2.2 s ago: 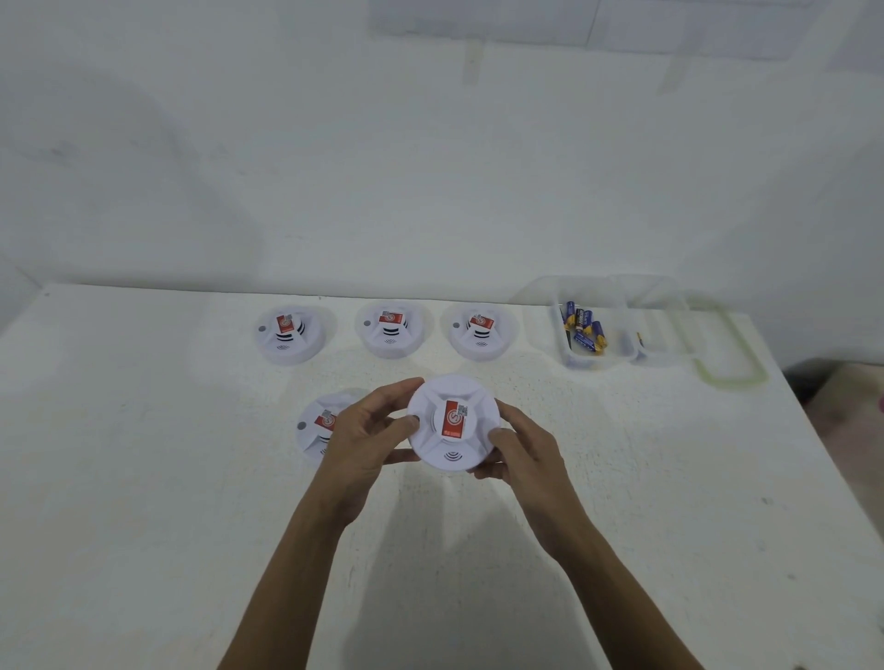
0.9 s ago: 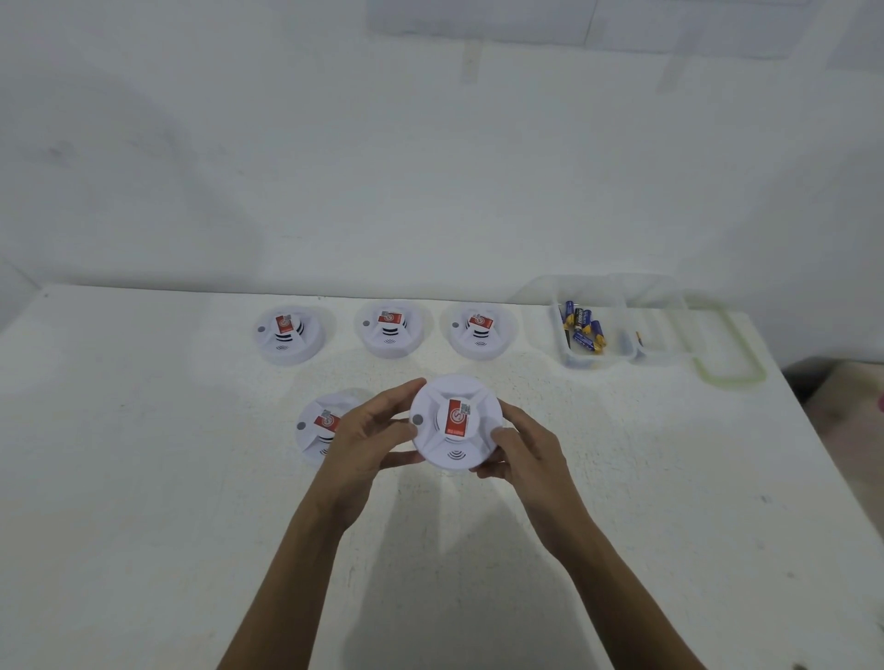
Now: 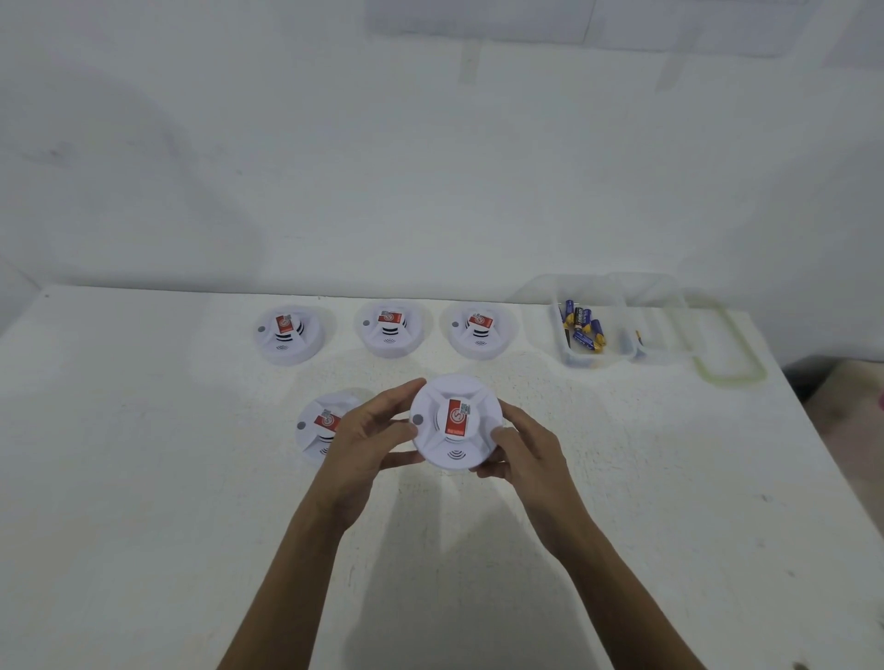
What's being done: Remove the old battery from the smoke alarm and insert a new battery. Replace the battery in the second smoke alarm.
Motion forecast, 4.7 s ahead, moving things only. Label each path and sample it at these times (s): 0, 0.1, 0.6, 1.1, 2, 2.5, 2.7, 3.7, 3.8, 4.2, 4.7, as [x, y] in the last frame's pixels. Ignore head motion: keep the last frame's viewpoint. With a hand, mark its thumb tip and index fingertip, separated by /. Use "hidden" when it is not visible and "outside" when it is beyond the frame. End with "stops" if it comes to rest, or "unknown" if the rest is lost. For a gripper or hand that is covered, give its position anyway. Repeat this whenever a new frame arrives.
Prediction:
round white smoke alarm: [329, 427] [329, 427] [329, 427] [329, 427] [329, 427] [329, 427] [329, 427] [332, 427] [336, 429] [399, 418] [545, 451]
left hand: [421, 419]/[426, 381] [421, 419]/[426, 381] [422, 416]/[426, 381] [423, 417]/[426, 382] [429, 416]/[424, 395] [427, 421]/[428, 399] [428, 422]/[427, 401] [327, 418]/[315, 405] [329, 417]/[313, 402] [380, 394]/[374, 384] [485, 398]/[524, 397]
right hand: [495, 426]/[475, 402] [494, 426]/[474, 401] [494, 425]/[475, 402] [496, 427]/[474, 403] [490, 415]/[489, 399] [490, 425]/[491, 414] [490, 427]/[493, 415] [375, 438]/[367, 448] [376, 437]/[365, 442] [438, 415]/[429, 397] [533, 444]/[553, 414]

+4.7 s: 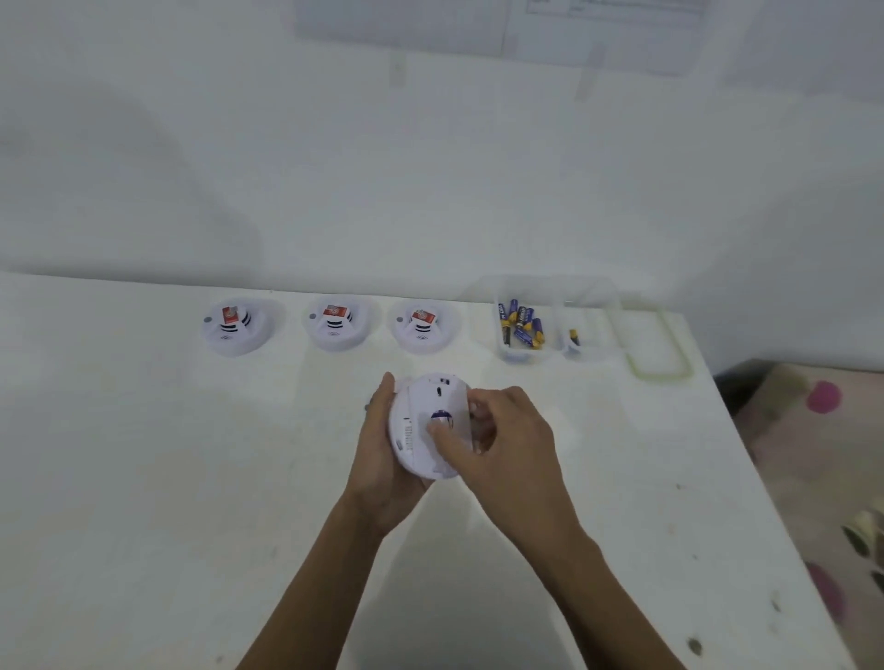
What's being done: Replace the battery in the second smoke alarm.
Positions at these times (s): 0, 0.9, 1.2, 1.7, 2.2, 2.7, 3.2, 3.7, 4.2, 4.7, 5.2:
round white smoke alarm: [432, 426] [490, 423] [482, 428] [479, 432] [496, 432] [517, 429] [506, 431] [503, 434] [509, 443] [517, 450] [502, 437]
white plastic mounting plate: [445, 421] [545, 414] [565, 438] [540, 468] hidden hidden hidden hidden [552, 485] stops
blue and yellow AA battery: hidden [489, 408] [479, 413] [476, 418] [494, 418] [502, 419] [499, 419] [548, 400] [549, 387] [550, 375] [551, 363]
black AA battery: hidden [497, 391] [487, 396] [483, 402] [504, 402] [528, 400] [514, 402] [508, 404] [513, 423] [529, 421] [549, 358]
left hand: [396, 381]/[443, 384] [456, 390]/[500, 380] [460, 390]/[505, 392] [464, 393]/[509, 396] [466, 400]/[509, 392] [498, 412]/[522, 396] [469, 386]/[511, 395] [462, 402]/[515, 391] [469, 407]/[523, 417] [488, 410]/[526, 413] [470, 400]/[515, 397]
right hand: [431, 422]/[458, 397] [534, 396]/[539, 409] [545, 423]/[578, 439] [522, 475]/[551, 457] [534, 419]/[540, 422] [514, 415]/[521, 408] [514, 414]/[522, 409] [542, 390]/[549, 385] [499, 419]/[486, 412] [511, 425]/[483, 421] [530, 375]/[537, 360]

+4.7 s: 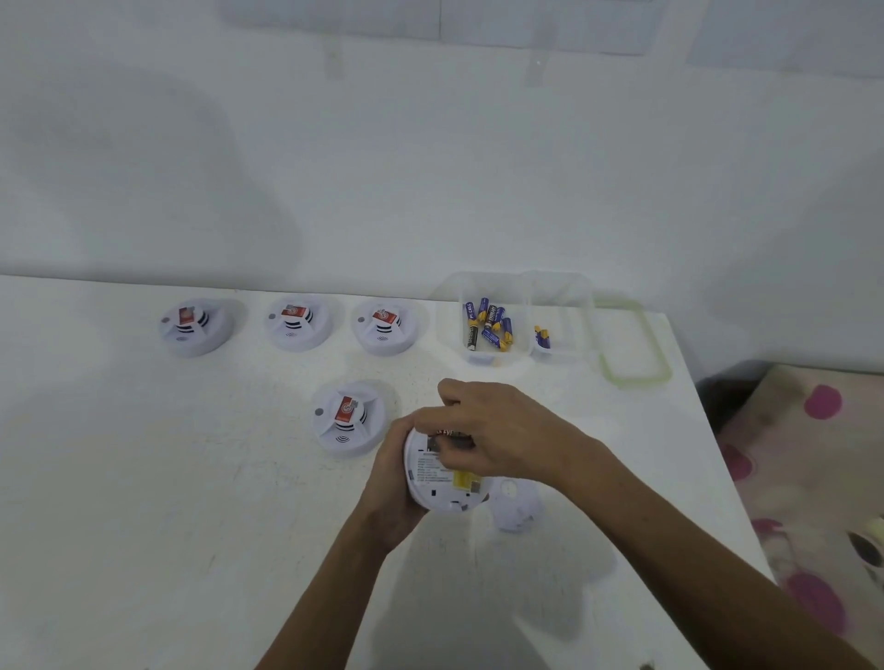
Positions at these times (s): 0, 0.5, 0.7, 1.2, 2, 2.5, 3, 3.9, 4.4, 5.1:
round white smoke alarm: [447, 464] [442, 448] [440, 436] [435, 430] [428, 434] [418, 437] [413, 436] [421, 434] stops
blue and yellow AA battery: [486, 384] [489, 370] hidden hidden hidden [569, 338] stops
black AA battery: [450, 437] [473, 368] [524, 347] [562, 339] [555, 340] stops
blue and yellow AA battery: hidden hidden hidden hidden hidden hidden hidden [466, 346] [446, 394] [424, 407]
blue and yellow AA battery: hidden hidden hidden hidden hidden hidden hidden [495, 352] [470, 407] hidden
left hand: [420, 421]/[460, 425] [412, 408]/[460, 405] [410, 397]/[460, 396] [422, 394]/[461, 392] [411, 399]/[452, 396] [385, 403]/[435, 397] [379, 402]/[432, 395] [400, 398]/[440, 393] [397, 405]/[437, 399] [389, 397]/[432, 402]
right hand: [441, 438]/[415, 432] [467, 383]/[472, 368] [520, 338]/[521, 328] [563, 329]/[561, 329] [491, 313]/[495, 312] [490, 329]/[488, 320] [487, 333]/[483, 330] [465, 363]/[473, 349] [434, 398]/[427, 377] [421, 426]/[412, 412]

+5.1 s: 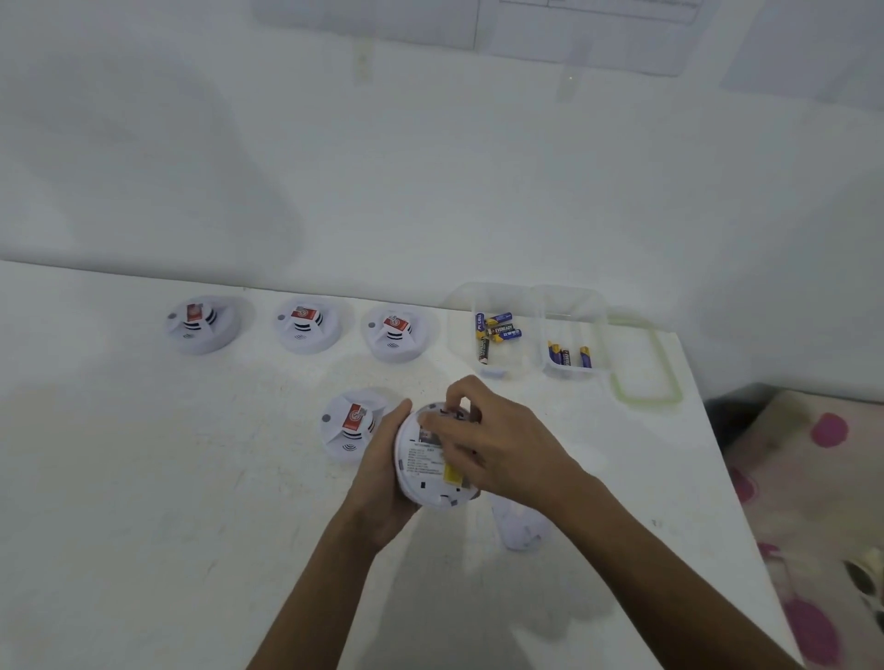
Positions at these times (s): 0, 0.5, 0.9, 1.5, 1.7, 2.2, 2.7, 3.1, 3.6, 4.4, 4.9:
round white smoke alarm: [438, 455] [428, 447] [428, 445] [426, 442] [425, 441] [419, 439] [418, 436] [411, 433] [417, 434] [426, 445] [427, 445]
white plastic mounting plate: [518, 522] [518, 522] [518, 522] [518, 522] [518, 522] [518, 522] [518, 522] [518, 522] [511, 481] [454, 440] [437, 442]
blue and yellow AA battery: [439, 421] [429, 413] [429, 414] [424, 410] [424, 409] [422, 407] [421, 406] [410, 403] [416, 404] [412, 415] hidden
blue and yellow AA battery: hidden hidden [472, 405] [443, 422] [433, 420] [424, 419] [421, 420] [410, 417] [417, 418] [412, 429] hidden
left hand: [403, 409]/[449, 418] [393, 431]/[433, 410] [387, 404]/[437, 390] [396, 426]/[436, 414] [391, 409]/[434, 410] [396, 410]/[428, 411] [389, 413]/[420, 420] [396, 393]/[445, 393] [404, 401]/[456, 404] [393, 428]/[437, 402] [396, 443]/[436, 413]
right hand: [436, 441]/[426, 426] [451, 420]/[424, 394] [464, 404]/[449, 385] [454, 422]/[451, 411] [451, 423]/[456, 410] [448, 427]/[455, 416] [443, 434]/[446, 420] [502, 451]/[517, 432] [503, 470]/[511, 482] [404, 445]/[447, 404] [390, 456]/[426, 424]

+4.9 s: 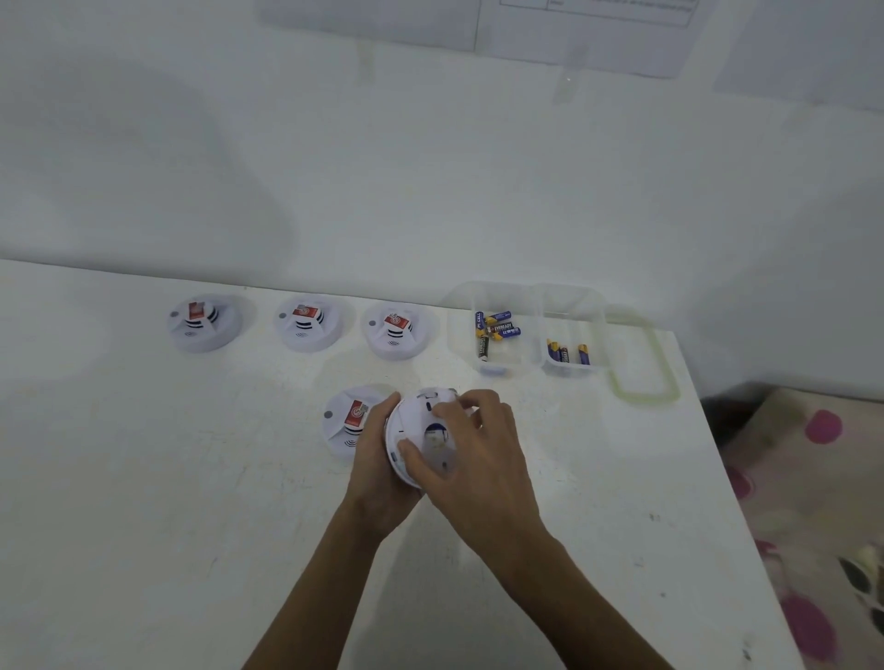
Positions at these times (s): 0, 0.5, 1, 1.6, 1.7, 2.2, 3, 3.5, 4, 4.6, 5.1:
round white smoke alarm: [430, 437] [433, 438] [425, 439] [457, 431] [464, 432] [461, 439] [341, 446] [258, 442] [245, 442] stops
left hand: [400, 434]/[438, 406] [391, 410]/[428, 403] [385, 407]/[436, 399] [411, 384]/[437, 385] [418, 399]/[431, 385] [422, 434]/[430, 404] [296, 440]/[312, 409] [212, 435]/[233, 404] [198, 434]/[217, 404] [198, 438]/[219, 407] [192, 440]/[214, 407]
right hand: [392, 449]/[427, 419] [402, 428]/[440, 380] [457, 429]/[442, 409] [471, 433]/[467, 409] [488, 432]/[484, 407] [488, 440]/[481, 415] [373, 452]/[370, 411] [283, 448]/[295, 411] [272, 446]/[284, 409] [273, 449]/[282, 411] [267, 450]/[277, 413]

